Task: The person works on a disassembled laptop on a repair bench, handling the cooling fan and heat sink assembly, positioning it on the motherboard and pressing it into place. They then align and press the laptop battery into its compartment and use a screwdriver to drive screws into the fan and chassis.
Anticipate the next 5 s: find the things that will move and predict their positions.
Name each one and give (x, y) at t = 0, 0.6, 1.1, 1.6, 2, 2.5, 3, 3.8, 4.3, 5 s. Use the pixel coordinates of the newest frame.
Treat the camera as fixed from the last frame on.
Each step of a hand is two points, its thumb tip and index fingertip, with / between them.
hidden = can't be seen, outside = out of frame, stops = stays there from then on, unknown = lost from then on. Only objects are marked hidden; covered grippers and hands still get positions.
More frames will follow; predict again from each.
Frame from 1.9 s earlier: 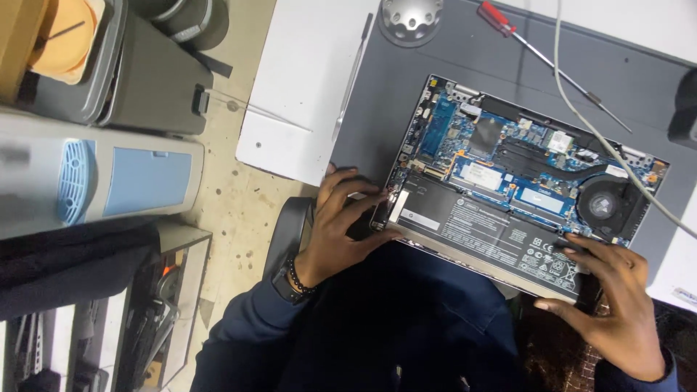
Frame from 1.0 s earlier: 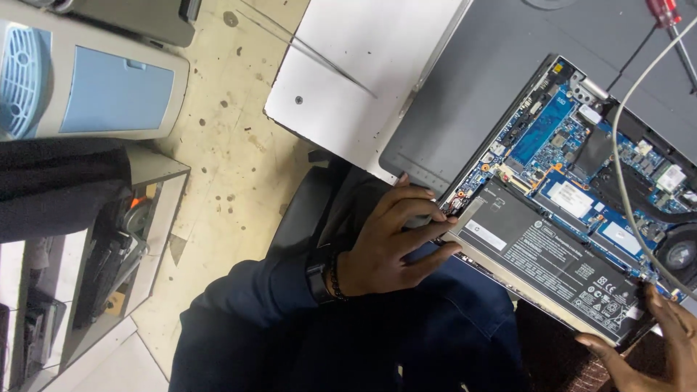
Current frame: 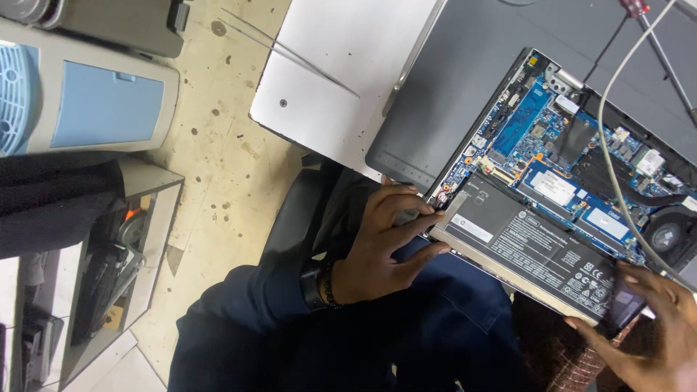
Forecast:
right hand: (576, 329)/(622, 273) (572, 323)/(605, 275) (574, 326)/(613, 282) (575, 326)/(613, 302) (574, 318)/(616, 305) (571, 322)/(613, 282) (571, 319)/(610, 286) (576, 324)/(600, 291) (569, 318)/(608, 293) (562, 314)/(598, 298)

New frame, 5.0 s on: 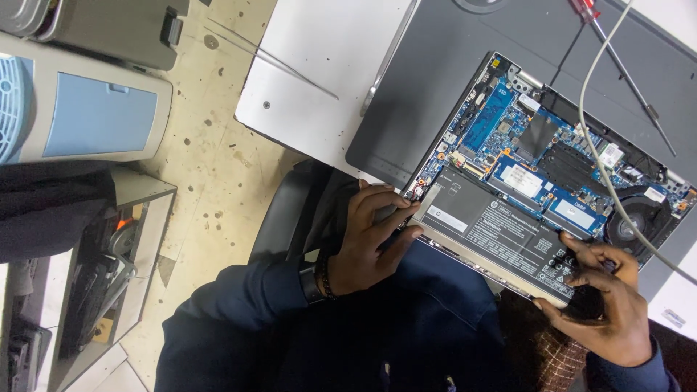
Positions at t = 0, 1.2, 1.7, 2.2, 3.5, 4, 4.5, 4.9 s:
black laptop battery: (497, 233) (522, 248) (523, 245) (515, 242) (517, 250) (514, 249) (510, 247) (518, 248)
left hand: (418, 233)/(418, 205) (508, 287)/(530, 250) (503, 280)/(529, 244) (508, 281)/(526, 244) (511, 284)/(528, 244) (515, 282)/(526, 243) (514, 281)/(525, 245) (522, 285)/(528, 247)
right hand: (539, 302)/(571, 285) (579, 319)/(602, 296) (594, 323)/(609, 305) (595, 326)/(596, 306) (581, 323)/(604, 299) (572, 321)/(604, 296) (570, 321)/(599, 295) (583, 326)/(609, 298)

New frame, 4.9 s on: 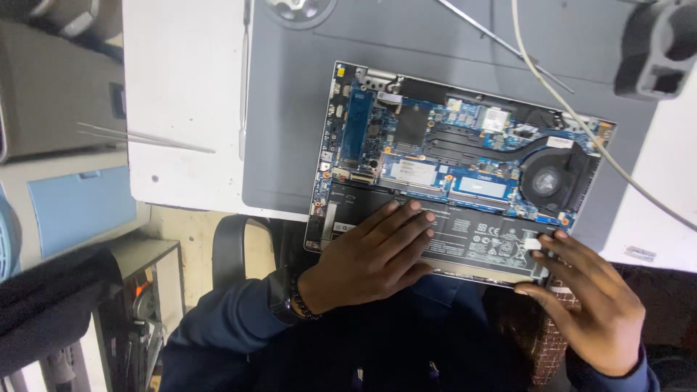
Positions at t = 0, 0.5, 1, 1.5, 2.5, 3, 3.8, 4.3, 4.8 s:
left hand: (436, 272)/(431, 233) (438, 281)/(435, 238) (403, 271)/(407, 232) (408, 270)/(409, 230) (409, 273)/(405, 231) (410, 273)/(406, 231) (409, 272)/(406, 232) (411, 271)/(408, 230) (412, 270)/(412, 239)
right hand: (518, 292)/(534, 258) (488, 295)/(502, 247) (483, 281)/(502, 239) (484, 277)/(502, 238) (484, 279)/(501, 238) (485, 279)/(502, 239) stops

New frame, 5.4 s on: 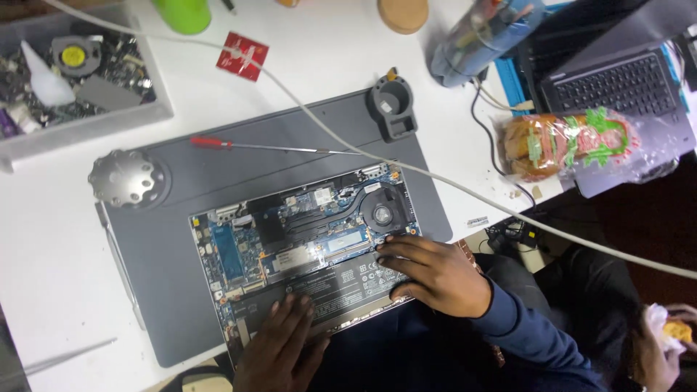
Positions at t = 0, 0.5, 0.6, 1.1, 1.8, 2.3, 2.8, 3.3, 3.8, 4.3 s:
red-handled screwdriver: (277, 148) (277, 148) (277, 148) (277, 148) (271, 145) (283, 129) (257, 194) (259, 204) (259, 219) (299, 244)
black laptop battery: (325, 298) (340, 289) stops
right hand: (391, 298)/(380, 262) (405, 260)/(400, 239) (407, 246)/(402, 227) (414, 132)/(413, 124) (330, 162)/(324, 154) (343, 149)/(329, 141) (350, 191)/(330, 187) (356, 186)/(336, 181) (365, 194)/(342, 183) (387, 231)/(355, 217)

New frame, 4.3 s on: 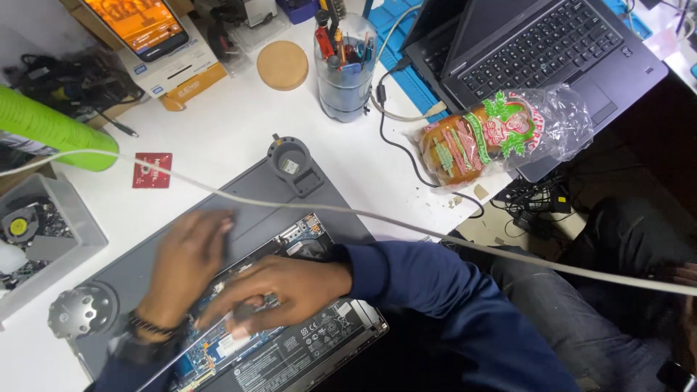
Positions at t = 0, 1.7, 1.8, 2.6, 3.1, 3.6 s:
red-handled screwdriver: (174, 359) hidden hidden (407, 194) (359, 192) (355, 184)
left hand: (228, 230)/(234, 217) (300, 219)/(298, 186) (300, 223)/(301, 192) (296, 235)/(301, 199) (297, 236)/(300, 197) (296, 234)/(299, 193)

